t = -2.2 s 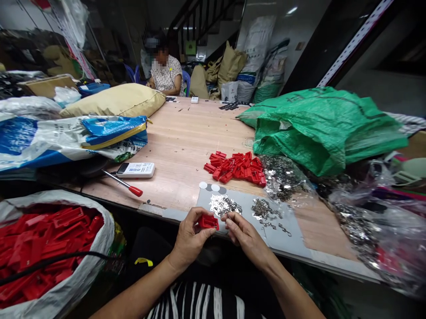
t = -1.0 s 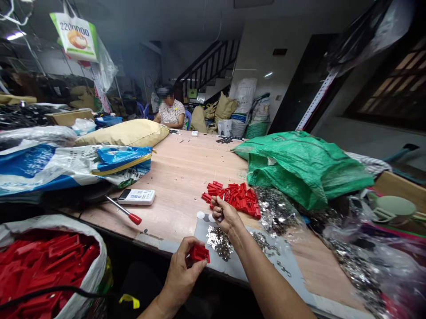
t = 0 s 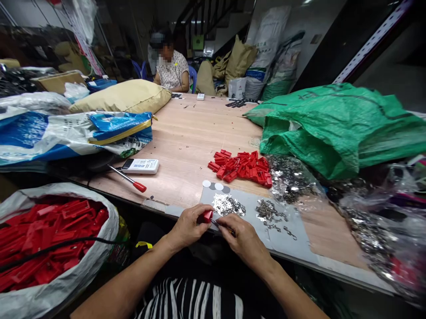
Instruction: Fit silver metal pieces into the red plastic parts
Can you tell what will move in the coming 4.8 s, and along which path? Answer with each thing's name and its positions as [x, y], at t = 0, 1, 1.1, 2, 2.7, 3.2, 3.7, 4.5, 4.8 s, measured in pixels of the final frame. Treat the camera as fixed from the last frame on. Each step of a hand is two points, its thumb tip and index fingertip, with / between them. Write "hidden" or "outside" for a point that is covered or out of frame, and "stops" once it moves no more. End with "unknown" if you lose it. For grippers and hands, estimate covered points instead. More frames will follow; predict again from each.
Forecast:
red plastic part: [207, 215] [205, 218] [205, 218] [193, 213] [206, 223] [210, 226] [175, 182] [172, 175] [172, 175]
red plastic part: hidden hidden hidden hidden hidden hidden hidden [235, 183] [211, 220]
small metal pick with yellow handle: [220, 224] [219, 227] [217, 227] [215, 218] hidden hidden [268, 213] hidden hidden
left hand: [207, 223]/[216, 211] [209, 225]/[214, 215] [209, 225]/[215, 216] [194, 210]/[192, 208] [200, 216]/[204, 217] [207, 224]/[204, 227] [181, 196]/[174, 185] [206, 215]/[200, 200] [221, 227]/[215, 208]
right hand: [222, 226]/[213, 223] [220, 226]/[213, 227] [218, 226]/[211, 227] [217, 221]/[210, 212] [217, 220]/[206, 219] [213, 233]/[212, 219] [260, 213]/[257, 205] [238, 189]/[234, 187] [220, 229]/[211, 225]

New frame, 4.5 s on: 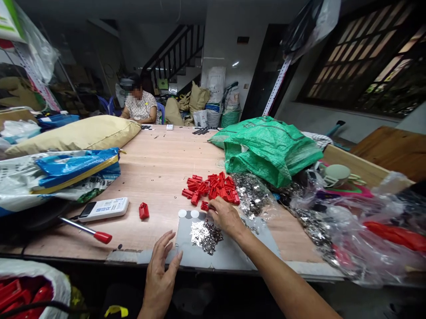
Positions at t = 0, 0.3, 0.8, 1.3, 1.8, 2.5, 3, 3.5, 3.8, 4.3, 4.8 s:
red plastic part: [207, 206] [188, 254] [192, 268] [197, 269] [199, 268] [204, 280] [204, 285] [204, 283] [204, 288] [209, 274] [189, 261]
small metal pick with yellow handle: hidden hidden [271, 248] [269, 243] [252, 249] [220, 269] [219, 273] [227, 266] [226, 271] [226, 269] [219, 247]
left hand: [182, 251]/[174, 234] [197, 261]/[190, 239] [190, 256]/[192, 245] [197, 263]/[199, 246] [194, 258]/[203, 249] [200, 263]/[203, 272] [202, 265]/[204, 276] [202, 265]/[203, 270] [204, 268]/[206, 273] [208, 276]/[209, 265] [193, 259]/[192, 246]
right hand: [210, 212]/[207, 210] [198, 263]/[188, 260] [262, 246]/[257, 241] [262, 241]/[261, 241] [243, 250]/[242, 250] [215, 268]/[211, 275] [213, 273]/[211, 282] [215, 267]/[217, 270] [212, 275]/[217, 278] [213, 271]/[218, 273] [215, 248]/[210, 246]

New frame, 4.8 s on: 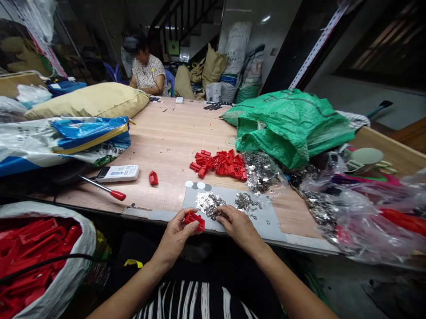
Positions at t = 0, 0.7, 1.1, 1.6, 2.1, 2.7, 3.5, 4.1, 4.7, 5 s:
red plastic part: [195, 222] [197, 217] [199, 217] [203, 221] [194, 214] [194, 216] [194, 215] [194, 216] [186, 218] [191, 220]
small metal pick with yellow handle: [223, 215] [229, 214] [221, 222] [221, 224] [222, 215] [210, 224] [208, 223] [207, 221] [206, 218] hidden
left hand: [199, 220]/[199, 211] [197, 216]/[197, 204] [199, 213]/[201, 200] [203, 219]/[205, 204] [200, 222]/[198, 207] [199, 223]/[203, 208] [198, 223]/[202, 210] [198, 224]/[204, 209] [187, 211]/[186, 211] [186, 211]/[191, 213]
right hand: [220, 216]/[215, 213] [221, 214]/[219, 214] [210, 221]/[208, 225] [210, 228]/[213, 227] [221, 218]/[213, 215] [210, 225]/[203, 223] [207, 222]/[202, 225] [205, 223]/[200, 225] [208, 221]/[201, 212] [200, 225]/[192, 211]

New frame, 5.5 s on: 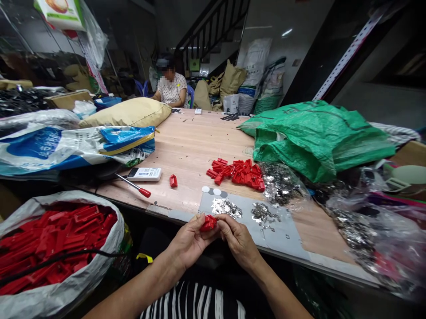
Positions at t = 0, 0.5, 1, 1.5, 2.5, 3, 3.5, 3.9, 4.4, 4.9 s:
red plastic part: [209, 223] [195, 211] [171, 191] stops
red plastic part: hidden hidden hidden [205, 217] [212, 223] [214, 229] [215, 232] [219, 238] [214, 229] [209, 225]
small metal pick with yellow handle: hidden hidden hidden [214, 219] [289, 234] [232, 231] [231, 230] [236, 236] [244, 229] [244, 226]
left hand: [206, 214]/[209, 217] [195, 207]/[193, 208] [178, 194]/[165, 183] [207, 220]/[208, 205] [217, 229]/[212, 216] [218, 236]/[218, 220] [220, 236]/[221, 221] [222, 244]/[226, 230] [219, 235]/[216, 224] [215, 230]/[211, 220]
right hand: [217, 222]/[211, 221] [210, 215]/[208, 203] [217, 190]/[214, 183] [207, 228]/[202, 211] [277, 228]/[276, 228] [228, 229]/[222, 229] [227, 229]/[223, 233] [225, 235]/[231, 236] [238, 228]/[236, 229] [231, 226]/[230, 227]

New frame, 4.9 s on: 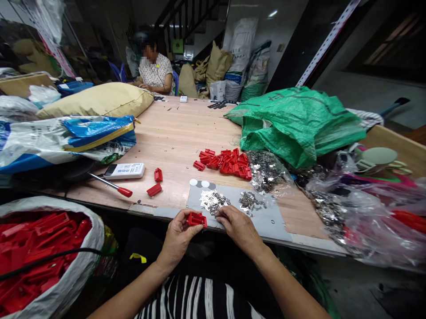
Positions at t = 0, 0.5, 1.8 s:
small metal pick with yellow handle: [232, 216] [232, 213] [218, 221]
left hand: [203, 225]/[199, 215] [201, 222]/[199, 206] [202, 221]/[205, 205]
right hand: [220, 217]/[218, 218] [224, 212]/[223, 213] [215, 222]/[210, 220]

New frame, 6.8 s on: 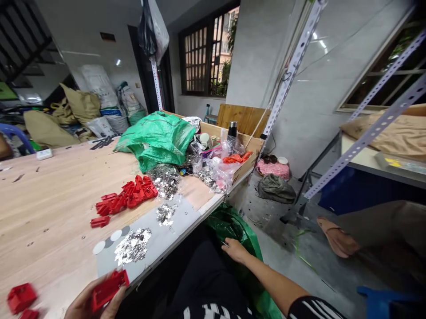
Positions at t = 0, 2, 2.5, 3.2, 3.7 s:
small metal pick with yellow handle: [224, 243] hidden hidden [216, 245] [133, 267]
right hand: [221, 247]/[222, 243] [312, 198]/[308, 197] [211, 230]/[209, 228] [213, 250]/[209, 251] [135, 266]/[129, 271]

